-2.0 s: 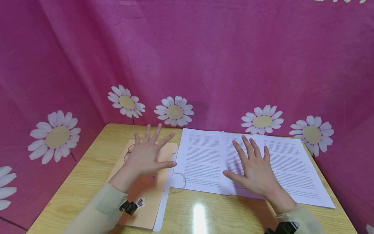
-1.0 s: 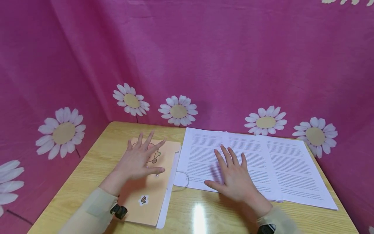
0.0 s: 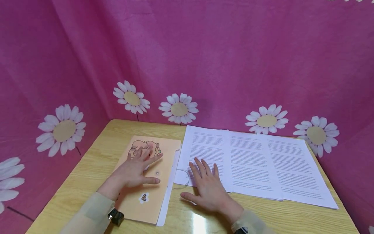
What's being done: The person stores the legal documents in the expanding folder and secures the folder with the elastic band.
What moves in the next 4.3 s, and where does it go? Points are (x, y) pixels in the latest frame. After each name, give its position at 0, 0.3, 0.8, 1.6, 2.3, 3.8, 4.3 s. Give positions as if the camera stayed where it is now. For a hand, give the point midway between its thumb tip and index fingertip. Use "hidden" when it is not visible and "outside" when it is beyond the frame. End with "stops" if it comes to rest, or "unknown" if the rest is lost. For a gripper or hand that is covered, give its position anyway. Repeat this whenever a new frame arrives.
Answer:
left hand: (165, 164) (165, 167) (167, 171) (174, 177) (175, 176) (168, 173) (166, 169)
right hand: (188, 174) (182, 176) (174, 177) stops

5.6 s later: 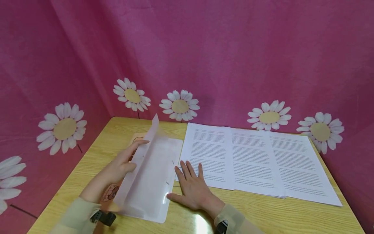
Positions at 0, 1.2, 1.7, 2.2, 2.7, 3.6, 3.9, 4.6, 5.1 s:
left hand: (147, 151) (134, 146) stops

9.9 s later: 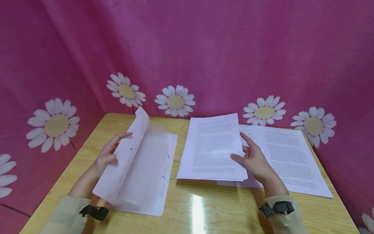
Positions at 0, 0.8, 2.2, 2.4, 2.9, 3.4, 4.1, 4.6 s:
peach cartoon expanding folder: (136, 168) (136, 168) (131, 167) (131, 167) (129, 166) (128, 165) stops
stack of printed documents: (212, 147) (204, 141) (179, 151) (177, 153) (171, 158) (166, 158) (161, 159) (158, 159)
right hand: (235, 143) (229, 136) (204, 143) (202, 144) (197, 148) (191, 148) (183, 148) (181, 148)

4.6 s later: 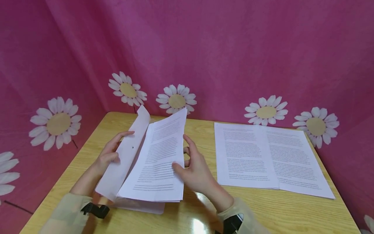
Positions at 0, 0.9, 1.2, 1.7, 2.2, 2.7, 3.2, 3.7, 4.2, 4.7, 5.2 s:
right hand: (182, 147) (180, 139) (181, 143) (184, 147) (182, 148) (183, 147) (185, 143) (181, 140) (177, 139) (173, 138) (173, 139)

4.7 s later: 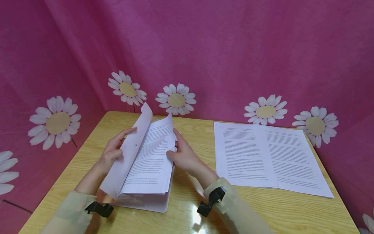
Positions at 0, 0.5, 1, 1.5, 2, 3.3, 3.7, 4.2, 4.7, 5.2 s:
right hand: (173, 138) (172, 139) (170, 140) (164, 140) (161, 141) (159, 146) (158, 148) (159, 146) (160, 142) (156, 150)

